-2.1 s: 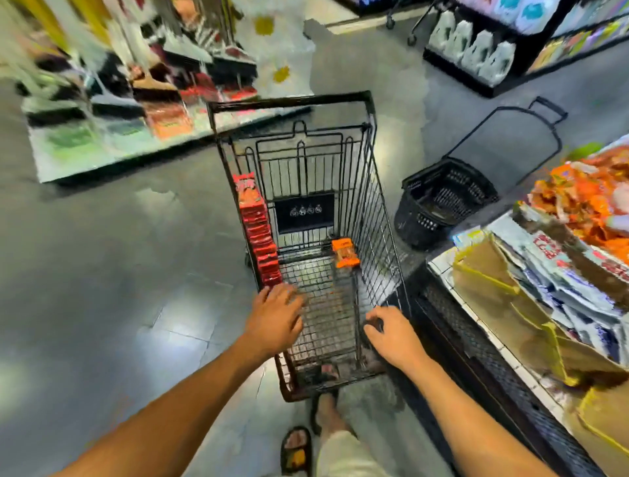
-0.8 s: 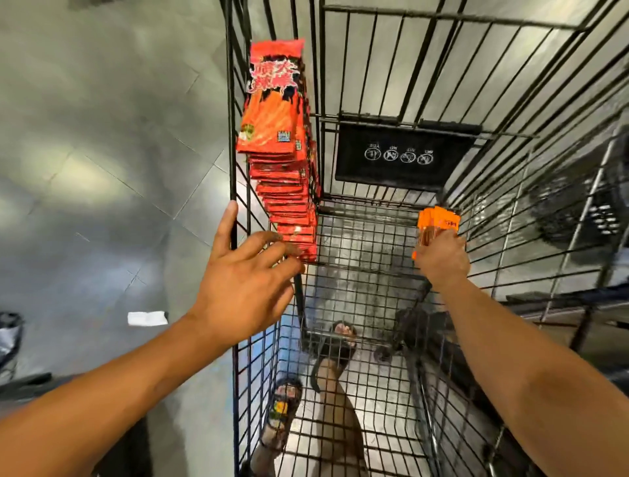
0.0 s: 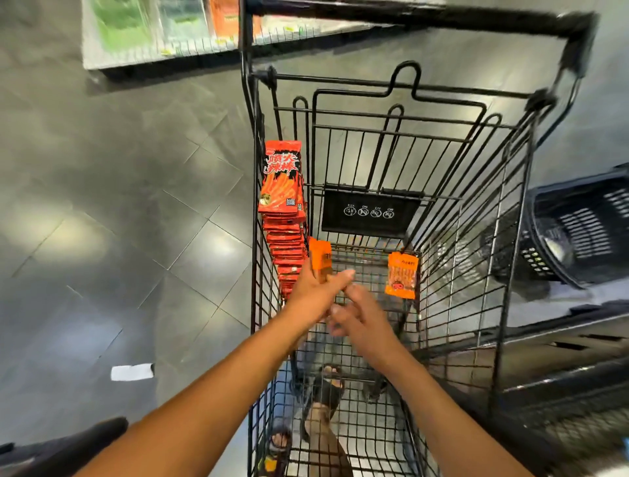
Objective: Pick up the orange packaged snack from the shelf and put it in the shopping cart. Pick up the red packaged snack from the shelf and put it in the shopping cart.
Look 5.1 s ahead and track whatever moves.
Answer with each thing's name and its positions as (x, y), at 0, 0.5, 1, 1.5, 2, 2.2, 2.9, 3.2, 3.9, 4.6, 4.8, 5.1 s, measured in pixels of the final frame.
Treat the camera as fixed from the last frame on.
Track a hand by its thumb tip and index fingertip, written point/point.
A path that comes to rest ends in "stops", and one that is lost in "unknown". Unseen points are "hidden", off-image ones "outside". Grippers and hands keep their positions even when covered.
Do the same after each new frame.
orange snack packet: (320, 259) (331, 304) (330, 310) (313, 310) outside outside hidden hidden hidden hidden hidden hidden
orange snack packet: (402, 274) (401, 268) (400, 264) (385, 317) outside outside hidden hidden hidden hidden hidden hidden
left hand: (354, 268)/(337, 258) (303, 320)/(328, 284) (302, 322)/(327, 286) (312, 335)/(311, 311) outside/(233, 463) outside unknown
right hand: (330, 304)/(327, 286) (391, 278)/(410, 272) (394, 278)/(415, 260) (375, 313)/(373, 306) outside outside unknown

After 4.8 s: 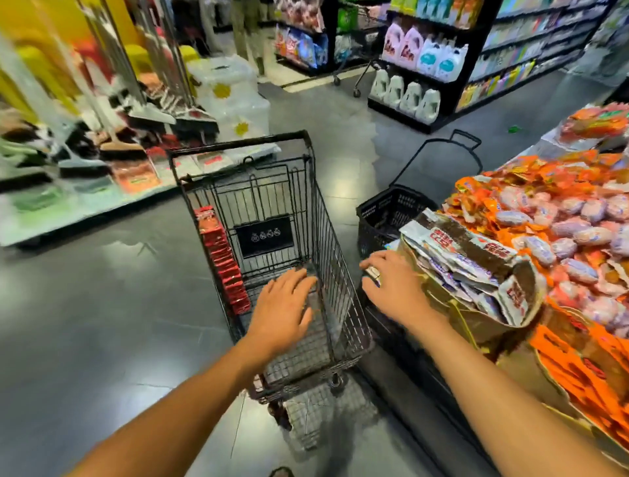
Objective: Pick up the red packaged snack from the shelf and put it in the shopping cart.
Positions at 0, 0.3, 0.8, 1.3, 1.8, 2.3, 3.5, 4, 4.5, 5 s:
black wire shopping cart: (275, 270) (275, 270) (275, 267) (277, 284) (275, 322) (290, 354) (315, 367) stops
red snack packet: (207, 219) (207, 219) (207, 219) (207, 219) (207, 219) (207, 219) (207, 219) (207, 219) (240, 368) (241, 348)
left hand: (312, 307)/(312, 275) (274, 348)/(268, 328) (267, 396)/(260, 397) (281, 431)/(273, 430) outside outside outside (215, 437)/(209, 395) (188, 425)/(194, 368) (183, 360)/(187, 358)
right hand: (366, 279)/(361, 268) (324, 325)/(327, 308) (336, 359)/(341, 358) (350, 389)/(356, 390) (388, 454)/(388, 455) outside outside (260, 400)/(261, 395) (221, 373)/(237, 367) (212, 353)/(209, 350)

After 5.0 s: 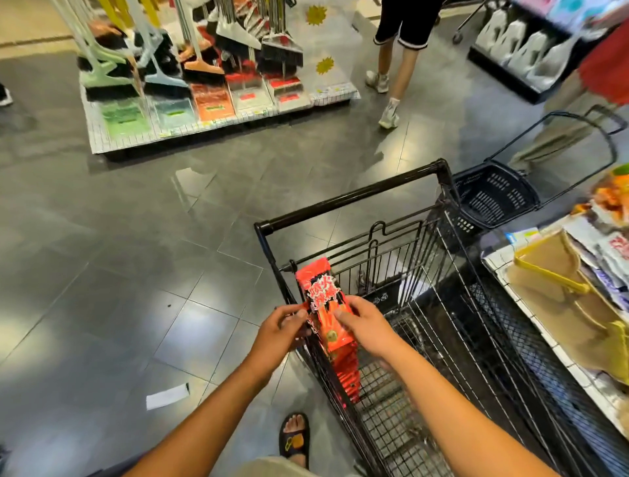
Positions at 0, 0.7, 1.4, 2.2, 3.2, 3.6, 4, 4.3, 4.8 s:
red snack packet: (325, 303) (285, 323) (327, 344) outside hidden outside outside outside outside
red snack packets: hidden (321, 324) (382, 341) outside hidden outside outside outside outside
left hand: (306, 312)/(306, 310) (290, 318)/(294, 313) (329, 333)/(328, 319) outside outside outside outside outside outside
right hand: (335, 312)/(330, 308) (322, 332)/(334, 321) (384, 346)/(382, 336) outside outside outside outside outside outside

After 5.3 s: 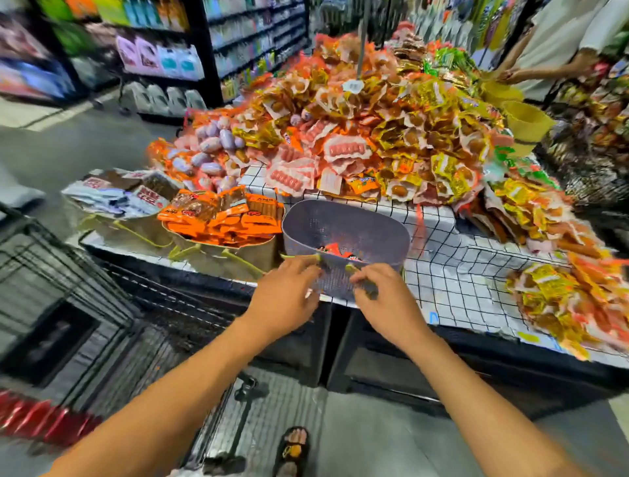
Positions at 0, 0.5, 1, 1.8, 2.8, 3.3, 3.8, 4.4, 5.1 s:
left hand: (314, 300)/(317, 282) outside outside outside outside outside outside outside outside
right hand: (356, 300)/(349, 288) outside/(258, 460) outside outside outside outside outside outside outside

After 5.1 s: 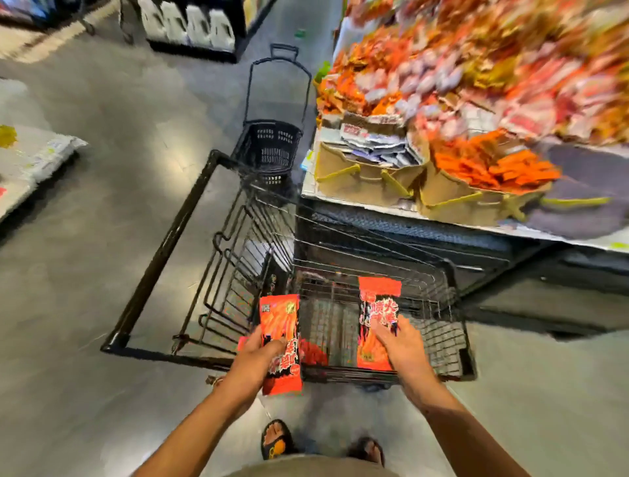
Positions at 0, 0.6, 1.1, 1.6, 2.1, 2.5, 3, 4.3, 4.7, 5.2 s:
red snack packet: (281, 343) (552, 433) outside outside outside (590, 183) (570, 197) hidden hidden hidden
red snack packets: (377, 323) outside outside outside outside outside outside hidden hidden hidden
left hand: (284, 345)/(290, 330) (537, 429)/(546, 415) (621, 436)/outside outside outside (598, 186)/(572, 183) (561, 206)/(548, 204) (553, 476)/(521, 455) outside outside/(348, 476)
right hand: (372, 326)/(373, 326) outside outside outside outside (625, 184)/(614, 180) (607, 204)/(594, 204) (572, 414)/(551, 402) outside (368, 420)/(350, 418)

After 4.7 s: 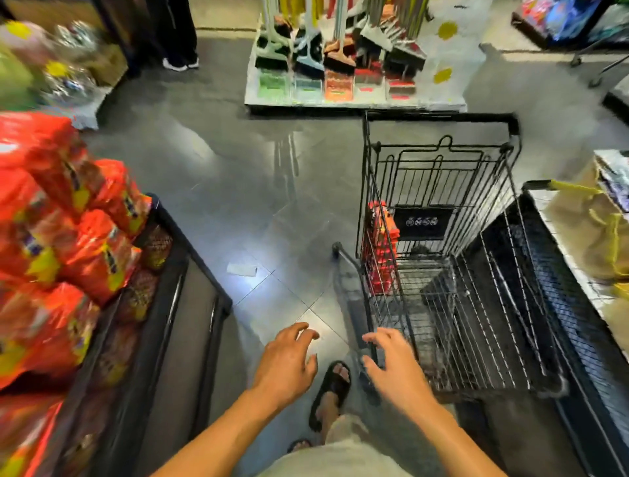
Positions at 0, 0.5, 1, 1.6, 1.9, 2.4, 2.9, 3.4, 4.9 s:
red snack packet: (382, 220) (382, 220) (382, 220) (378, 219) (386, 218) (385, 208) (387, 163) (374, 163) outside
red snack packets: hidden hidden hidden hidden hidden hidden (394, 186) (379, 222) outside
left hand: (312, 355)/(316, 335) (336, 248)/(337, 233) (368, 201)/(378, 184) (359, 186)/(377, 175) (370, 174)/(383, 168) (376, 169)/(386, 165) (394, 150)/(397, 152) (383, 152)/(385, 149) outside
right hand: (363, 355)/(361, 336) (371, 239)/(368, 230) (399, 222)/(399, 216) (382, 218)/(385, 220) (392, 221)/(396, 220) (389, 204)/(390, 206) (407, 164)/(400, 162) (377, 218)/(387, 220) outside

